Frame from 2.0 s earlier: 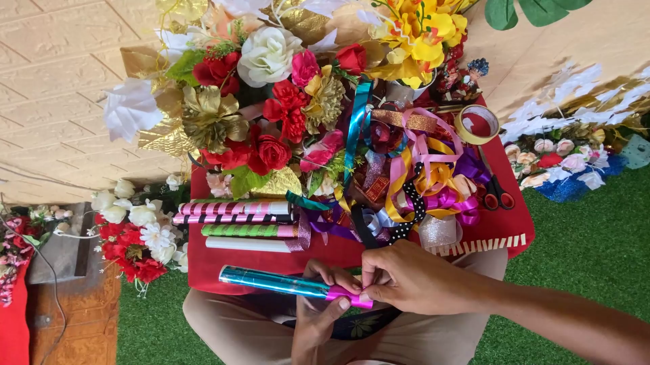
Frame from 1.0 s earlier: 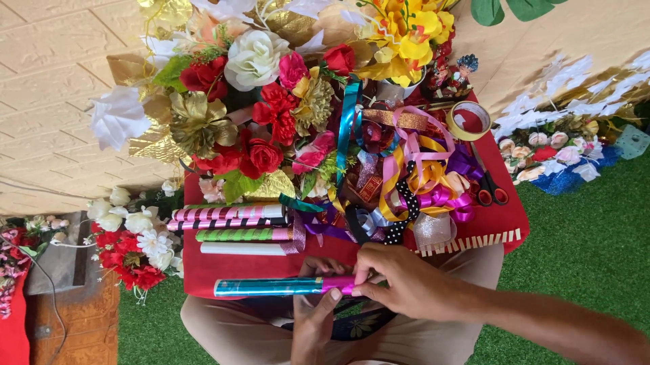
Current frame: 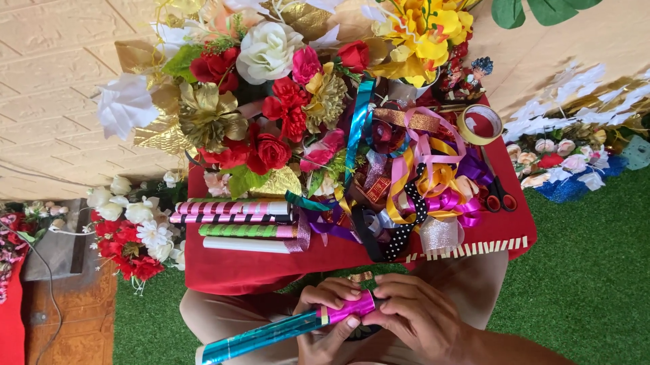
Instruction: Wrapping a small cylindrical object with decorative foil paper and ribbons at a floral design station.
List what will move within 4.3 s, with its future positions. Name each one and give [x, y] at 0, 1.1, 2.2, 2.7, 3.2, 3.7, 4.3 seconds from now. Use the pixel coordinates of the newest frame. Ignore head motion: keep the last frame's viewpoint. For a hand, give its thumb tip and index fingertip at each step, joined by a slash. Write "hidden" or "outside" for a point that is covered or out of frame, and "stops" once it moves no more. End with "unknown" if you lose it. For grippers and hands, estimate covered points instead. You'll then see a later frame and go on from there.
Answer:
teal foil tube with magenta end: [289, 327] [303, 296] [284, 286] [295, 300] [301, 304] [300, 303] [297, 298]
small strip of masking tape: [411, 258] [411, 258] [411, 257] [396, 267] hidden hidden [371, 278]
left hand: [359, 317]/[340, 306] [366, 291]/[351, 281] [339, 272]/[323, 263] [362, 282]/[345, 271] [369, 286]/[353, 275] [370, 284]/[354, 275] [365, 281]/[349, 272]
right hand: [365, 324]/[386, 306] [371, 305]/[381, 279] [410, 270]/[406, 265] [395, 299]/[394, 298] [383, 290]/[388, 291] [379, 289]/[383, 288] [373, 285]/[373, 274]

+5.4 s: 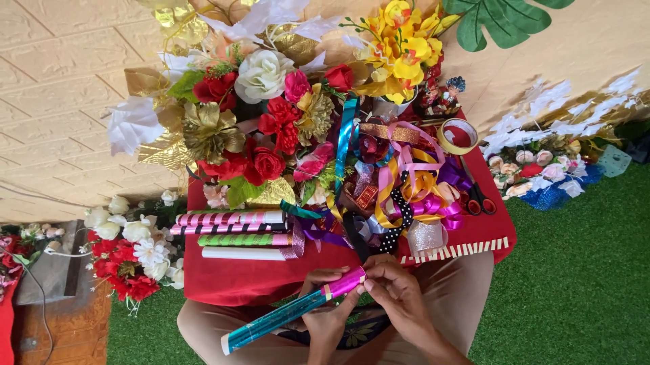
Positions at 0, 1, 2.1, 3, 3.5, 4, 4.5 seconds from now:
teal foil tube with magenta end: [295, 309] [305, 326] [297, 317] [300, 301] [303, 298] stops
small strip of masking tape: [362, 278] hidden hidden [368, 287] [372, 291] [375, 292] [373, 286]
left hand: [364, 287]/[342, 275] [367, 289]/[348, 282] [365, 294]/[341, 284] [319, 297]/[342, 278] [321, 293]/[346, 279] stops
right hand: [367, 281]/[361, 281] [362, 270]/[377, 284] [366, 277]/[375, 295] [371, 295]/[365, 275] [360, 305]/[351, 276] [352, 299]/[349, 275] [363, 306]/[368, 259]

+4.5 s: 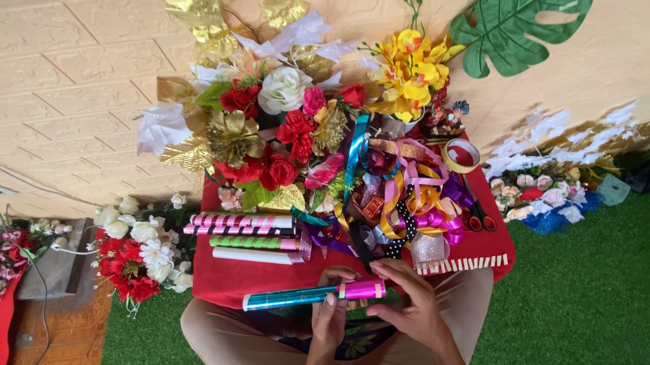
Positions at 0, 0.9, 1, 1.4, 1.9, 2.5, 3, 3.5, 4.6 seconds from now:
teal foil tube with magenta end: [314, 296] [345, 246] [349, 247] [349, 250] [342, 238] [313, 239] [300, 240] [303, 244] [308, 245]
left hand: [332, 291]/[350, 278] [334, 246]/[349, 233] [346, 244]/[339, 251] [356, 236]/[330, 203] [339, 224]/[334, 211] [292, 210]/[318, 214] [283, 212]/[304, 214] [278, 227]/[309, 230] [317, 233]/[325, 223]
right hand: [369, 309]/[375, 263] [384, 283]/[375, 271] [380, 286]/[366, 282] [377, 298]/[362, 322] [368, 285]/[344, 285] [327, 300]/[326, 295] [391, 259]/[384, 243] [418, 180]/[427, 170] [432, 175]/[424, 160]

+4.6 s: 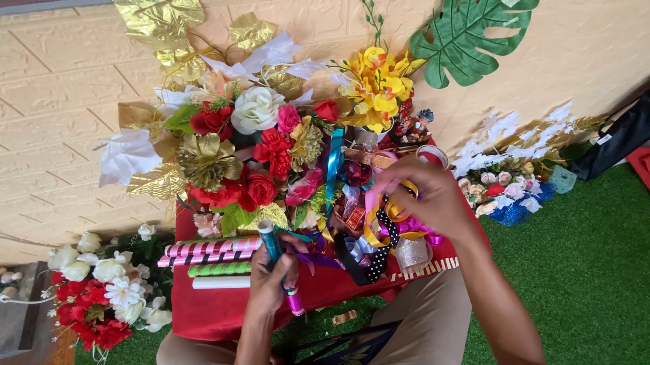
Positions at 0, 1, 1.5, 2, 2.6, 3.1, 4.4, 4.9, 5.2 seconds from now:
teal foil tube with magenta end: [280, 267] [275, 266] [273, 263] [276, 263] [279, 264] [277, 264] [281, 268] [291, 282] [289, 281]
light pink ribbon: [376, 193] [342, 200] [350, 204] [357, 208] stops
golden yellow satin ribbon: [399, 208] [399, 208] [399, 208] [397, 203] [432, 143] [431, 167] [385, 205] [347, 302] [338, 290]
left hand: [288, 254]/[295, 243] [296, 254]/[294, 243] [286, 242]/[288, 231] [289, 242]/[291, 231] [281, 239]/[297, 231] [276, 239]/[293, 233] [259, 241]/[288, 241] [302, 260]/[300, 251] [303, 261]/[300, 258]
right hand: [388, 189]/[379, 176] [375, 165]/[368, 159] [379, 182]/[390, 178] [397, 206]/[390, 194] [443, 128]/[441, 122] [430, 150]/[423, 148] [402, 217]/[400, 212] [371, 290]/[364, 296] [353, 282]/[336, 279]

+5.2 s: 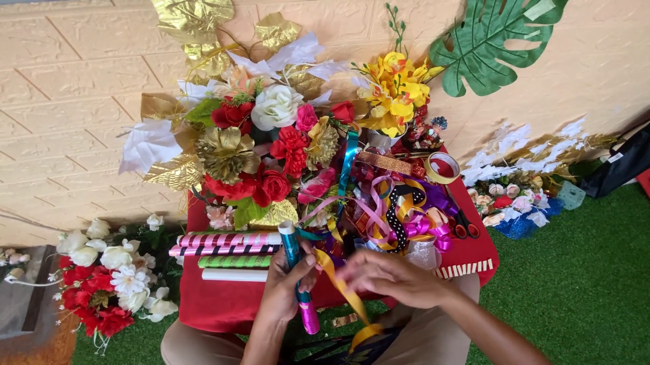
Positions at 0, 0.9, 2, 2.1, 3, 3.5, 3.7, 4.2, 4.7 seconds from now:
teal foil tube with magenta end: [299, 278] [314, 280] [309, 279] [310, 279] [317, 282] [285, 277] [285, 277] [283, 283] [292, 274]
golden yellow satin ribbon: [345, 290] [356, 280] [341, 273] [340, 272] [340, 265] [309, 294] [308, 291] [341, 252] [389, 157]
left hand: [313, 259]/[310, 256] [309, 255]/[337, 259] [337, 267]/[335, 264] [336, 265]/[336, 258] [339, 273]/[340, 265] [311, 271]/[309, 268] [314, 268]/[312, 267] [312, 271]/[308, 265] [314, 262]/[316, 257]
right hand: [364, 282]/[347, 278] [363, 259]/[357, 259] [341, 266]/[346, 259] [342, 264]/[346, 251] [348, 261]/[346, 257] [370, 302]/[351, 305] [360, 291]/[341, 284] [359, 252]/[351, 245] [409, 167]/[402, 147]

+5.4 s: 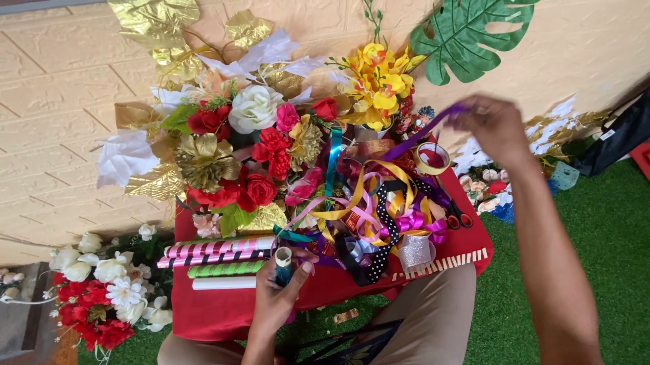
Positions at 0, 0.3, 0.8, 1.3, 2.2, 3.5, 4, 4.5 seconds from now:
teal foil tube with magenta end: [285, 279] [282, 280] [301, 293] [277, 291] [287, 298] [297, 291] [339, 283] [330, 296]
purple satin ribbon: [431, 127] [419, 118] [343, 284] [357, 252] [318, 298] [350, 249] [363, 258] [358, 268]
left hand: [308, 263]/[310, 259] [305, 263]/[308, 258] [330, 295]/[334, 279] [309, 290]/[306, 278] [318, 290]/[308, 281] [284, 249]/[311, 250] [342, 267]/[356, 272] [341, 264]/[350, 269]
right hand: [454, 116]/[449, 111] [435, 126]/[436, 107] [343, 299]/[322, 281] [417, 204]/[405, 201] [328, 301]/[323, 288] [366, 249]/[360, 244] [375, 260]/[370, 251] [368, 267]/[364, 259]

